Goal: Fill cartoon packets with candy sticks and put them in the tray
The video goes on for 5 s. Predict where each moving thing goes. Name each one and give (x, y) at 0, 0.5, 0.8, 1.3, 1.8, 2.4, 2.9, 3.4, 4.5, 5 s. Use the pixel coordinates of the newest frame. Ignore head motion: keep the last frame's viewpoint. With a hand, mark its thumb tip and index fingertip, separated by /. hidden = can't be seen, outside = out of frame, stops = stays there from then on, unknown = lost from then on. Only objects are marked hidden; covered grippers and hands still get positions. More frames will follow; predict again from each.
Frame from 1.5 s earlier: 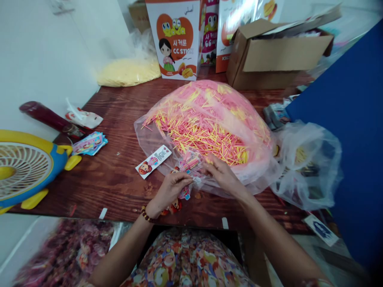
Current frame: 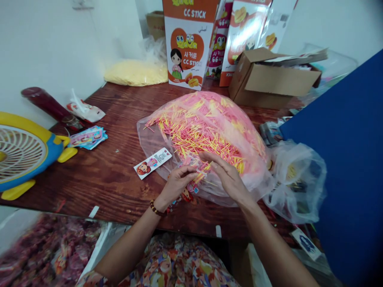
clear cartoon girl packet: (192, 183) (194, 175) (195, 176) (184, 173) (173, 166) (186, 169) stops
clear cartoon girl packet: (174, 203) (174, 203) (174, 203) (174, 203) (174, 203) (164, 200) (160, 198) (156, 205) (178, 221) (218, 213)
bunch of pink and yellow candy sticks: (202, 173) (197, 171) (197, 168) (185, 163) (171, 156) (190, 161) stops
left hand: (198, 174)/(198, 174) (193, 169)/(196, 168) (193, 169)/(194, 163) (190, 170)/(187, 168) (175, 161)/(173, 161) (184, 165)/(183, 155) (156, 188)/(148, 184) (149, 187)/(147, 185) (174, 198)/(173, 196) (198, 195)/(197, 193)
right hand: (208, 165)/(200, 154) (208, 169)/(208, 173) (207, 163)/(207, 166) (202, 170)/(199, 166) (191, 164)/(188, 156) (197, 173)/(193, 166) (239, 164)/(234, 163) (245, 169)/(243, 168) unknown

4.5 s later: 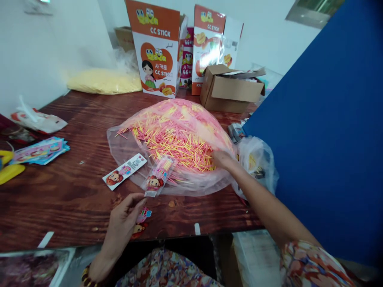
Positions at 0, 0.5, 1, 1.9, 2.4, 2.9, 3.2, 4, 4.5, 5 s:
clear cartoon girl packet: (141, 217) (177, 204) (185, 197) (165, 205) (155, 206) (150, 205) (155, 203) (157, 208) (159, 206) (161, 198)
bunch of pink and yellow candy sticks: hidden hidden hidden (204, 169) (181, 179) (185, 176) (189, 175) (174, 177) (186, 166) (175, 171)
left hand: (147, 201)/(147, 200) (172, 193)/(171, 193) (182, 186)/(180, 186) (165, 189)/(163, 189) (156, 188)/(155, 189) (154, 189)/(152, 189) (158, 188)/(156, 188) (170, 191)/(168, 197) (169, 189)/(171, 194) (167, 184)/(169, 185)

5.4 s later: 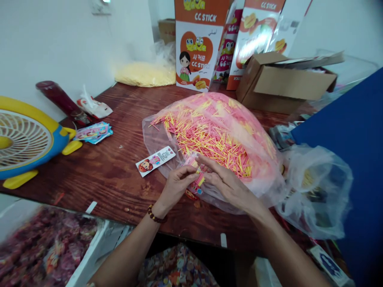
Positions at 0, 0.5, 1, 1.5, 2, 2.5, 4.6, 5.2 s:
clear cartoon girl packet: (195, 183) (192, 178) (188, 182) (176, 173) (190, 172) (191, 168) stops
bunch of pink and yellow candy sticks: (198, 175) (194, 172) (190, 169) (179, 163) (194, 165) stops
left hand: (198, 175)/(199, 174) (191, 169)/(192, 169) (193, 177)/(191, 178) (183, 172)/(180, 167) (188, 169)/(185, 157) (180, 168)/(178, 158) (155, 152)/(154, 154) (151, 148)/(153, 148)
right hand: (204, 176)/(198, 162) (206, 168)/(207, 172) (194, 173)/(195, 173) (202, 168)/(200, 169) (207, 182)/(203, 182) (251, 164)/(249, 164) (214, 178)/(213, 179) (212, 180)/(208, 180)

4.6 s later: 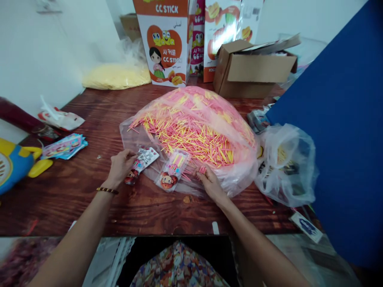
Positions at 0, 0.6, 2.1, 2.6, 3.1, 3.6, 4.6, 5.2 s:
clear cartoon girl packet: (137, 166) (135, 165) (241, 165) (286, 156) (176, 180) (165, 200) (173, 201) (180, 195)
bunch of mostly pink candy sticks: (202, 170) (199, 171) hidden hidden (210, 166) (213, 153) (195, 166) (213, 158)
left hand: (136, 156)/(136, 158) (131, 153)/(134, 153) (258, 152)/(246, 152) (300, 140)/(285, 141) (180, 169)/(175, 169) (171, 183)/(167, 185) (182, 182)/(179, 187) (185, 182)/(185, 189)
right hand: (198, 171)/(197, 172) (196, 174)/(193, 174) (198, 179)/(200, 183) unknown

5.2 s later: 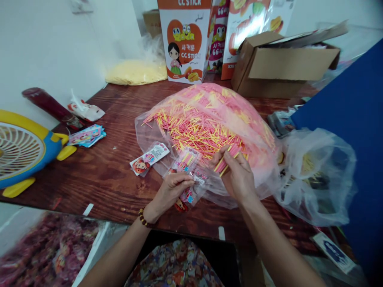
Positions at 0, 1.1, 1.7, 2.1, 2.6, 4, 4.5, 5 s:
clear cartoon girl packet: (188, 194) (189, 186) (190, 177) (189, 166) (179, 167) (185, 166) stops
clear cartoon girl packet: (149, 160) (149, 160) (149, 160) (149, 160) (149, 160) (153, 153) (151, 157) (143, 157)
bunch of mostly pink candy sticks: (227, 159) (213, 161) (196, 168) (195, 163) (182, 163) (187, 159) stops
left hand: (194, 182)/(193, 188) (194, 175)/(196, 178) (197, 165)/(197, 166) (192, 160)/(196, 162) (178, 155)/(182, 158) (156, 153)/(150, 149) (151, 150)/(150, 149) (143, 147)/(142, 145)
right hand: (223, 152)/(219, 154) (212, 155)/(205, 159) (200, 160)/(194, 148) (207, 156)/(201, 156) (190, 154)/(194, 164) (248, 157)/(248, 157) (243, 158)/(244, 157) unknown

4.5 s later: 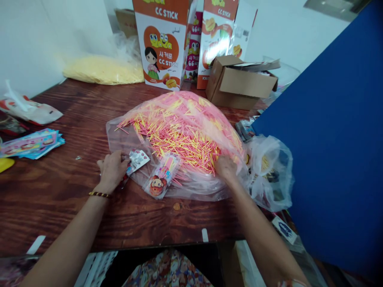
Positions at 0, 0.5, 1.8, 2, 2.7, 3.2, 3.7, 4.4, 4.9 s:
clear cartoon girl packet: (128, 166) (118, 166) (126, 175) (131, 185) (136, 184) (151, 193) (163, 204) (172, 207) (173, 208)
bunch of mostly yellow candy sticks: hidden hidden (216, 158) (218, 158) (224, 155) (195, 186) (202, 178) (193, 179) (199, 172)
left hand: (128, 158)/(127, 157) (119, 155)/(118, 153) (135, 162)/(128, 160) (142, 169)/(137, 167) (144, 170)/(138, 169) (160, 177)/(155, 179) (174, 186)/(170, 189) (184, 192)/(179, 196) (183, 192)/(179, 201)

